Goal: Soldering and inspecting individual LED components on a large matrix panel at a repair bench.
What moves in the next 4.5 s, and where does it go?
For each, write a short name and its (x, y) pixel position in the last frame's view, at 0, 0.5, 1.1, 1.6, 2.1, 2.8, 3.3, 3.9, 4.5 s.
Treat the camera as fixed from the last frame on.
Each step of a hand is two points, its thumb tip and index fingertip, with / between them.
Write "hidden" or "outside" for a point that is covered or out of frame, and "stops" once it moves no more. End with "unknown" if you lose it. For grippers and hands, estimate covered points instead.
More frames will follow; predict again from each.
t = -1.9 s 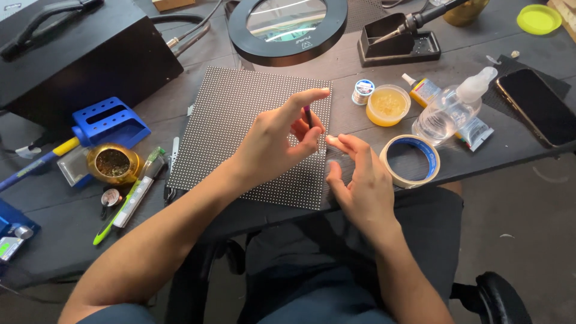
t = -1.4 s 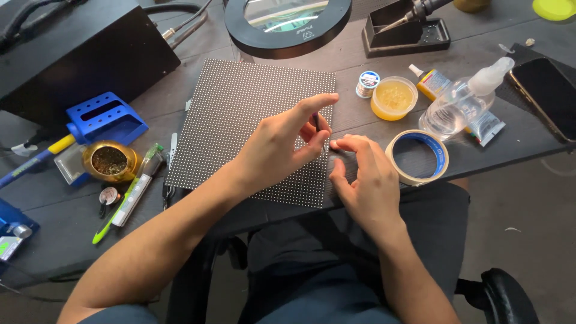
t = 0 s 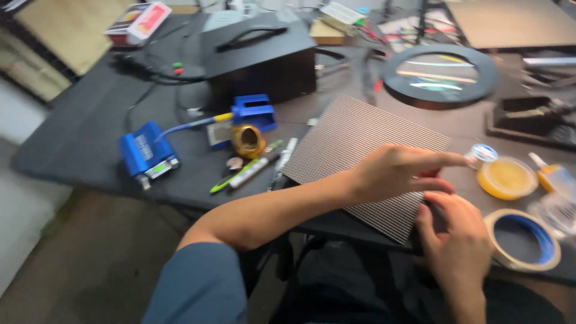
left hand: (447, 191)/(468, 161) (448, 189)/(478, 170) (451, 193)/(468, 174) (438, 181)/(465, 164) (448, 186)/(485, 159) (458, 185)/(494, 163) (456, 189)/(492, 157) (456, 185)/(488, 160) (459, 185)/(493, 156)
right hand: (423, 207)/(426, 195) (425, 204)/(435, 198) (426, 205)/(428, 197) (422, 206)/(427, 195) (425, 206)/(430, 195) (433, 204)/(440, 197) (430, 207)/(437, 196) stops

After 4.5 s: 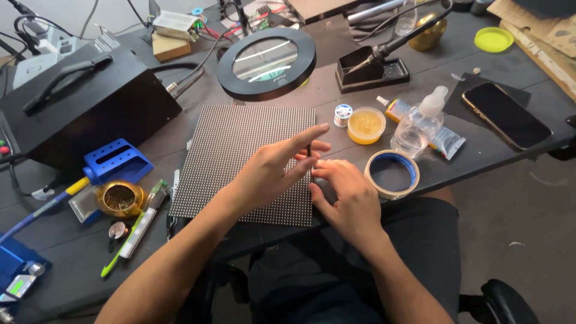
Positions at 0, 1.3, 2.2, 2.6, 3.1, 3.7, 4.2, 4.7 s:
small black precision screwdriver: (309, 153) (284, 146) (290, 153) (285, 153) (287, 151) (284, 158) (282, 154) (280, 153)
left hand: (318, 160)/(329, 124) (289, 153)/(294, 122) (299, 168)/(307, 136) (298, 163)/(302, 134) (288, 156)/(307, 131) (290, 156)/(305, 134) (296, 169)/(297, 132) (293, 165)/(295, 127)

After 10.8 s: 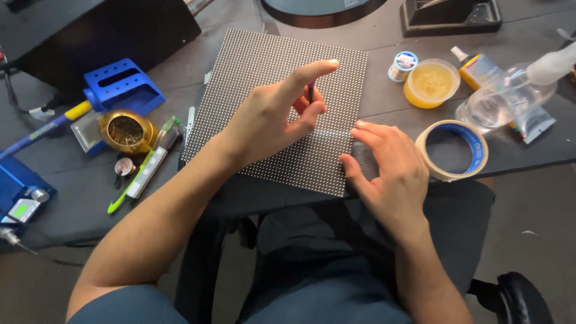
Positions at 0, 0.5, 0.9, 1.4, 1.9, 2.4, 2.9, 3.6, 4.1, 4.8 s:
small black precision screwdriver: (311, 96) (311, 97) (312, 103) (313, 102) (311, 98) (311, 100) (311, 104) (307, 110) (304, 102) (302, 104)
left hand: (320, 106)/(333, 64) (320, 107)/(331, 70) (321, 112)/(338, 79) (323, 112)/(335, 76) (318, 109)/(332, 71) (318, 110)/(333, 75) (319, 115)/(334, 72) (323, 123)/(339, 83) (317, 112)/(336, 75) (316, 120)/(327, 75)

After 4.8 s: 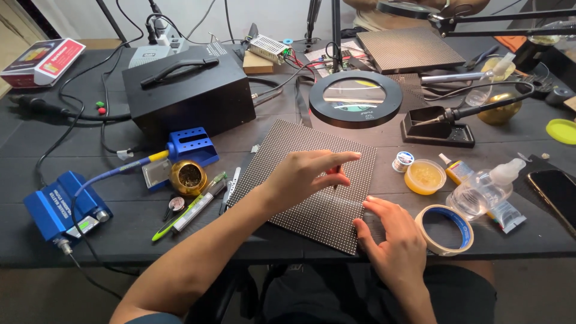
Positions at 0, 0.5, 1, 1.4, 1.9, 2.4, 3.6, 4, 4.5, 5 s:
small black precision screwdriver: (337, 174) (342, 173) (347, 174) (347, 174) (349, 177) (349, 170) (343, 174) (343, 174) (327, 167) (326, 169)
left hand: (346, 186)/(358, 157) (350, 183)/(367, 158) (349, 183)/(370, 157) (356, 189)/(370, 155) (357, 190)/(373, 153) (355, 181)/(370, 150) (352, 186)/(359, 149) (346, 184)/(362, 146) (330, 177)/(343, 144) (327, 179)/(343, 148)

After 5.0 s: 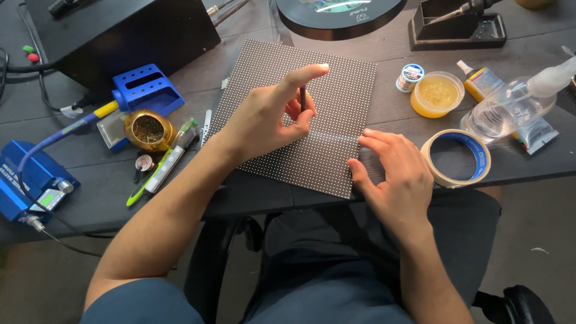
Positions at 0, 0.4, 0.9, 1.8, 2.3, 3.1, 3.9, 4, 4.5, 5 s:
left hand: (308, 115)/(322, 71) (316, 114)/(339, 79) (318, 127)/(333, 78) (311, 119)/(332, 67) (313, 116)/(334, 62) (319, 117)/(326, 68) (324, 123)/(329, 76) (312, 110)/(329, 68) (314, 109)/(326, 65) (310, 122)/(321, 72)

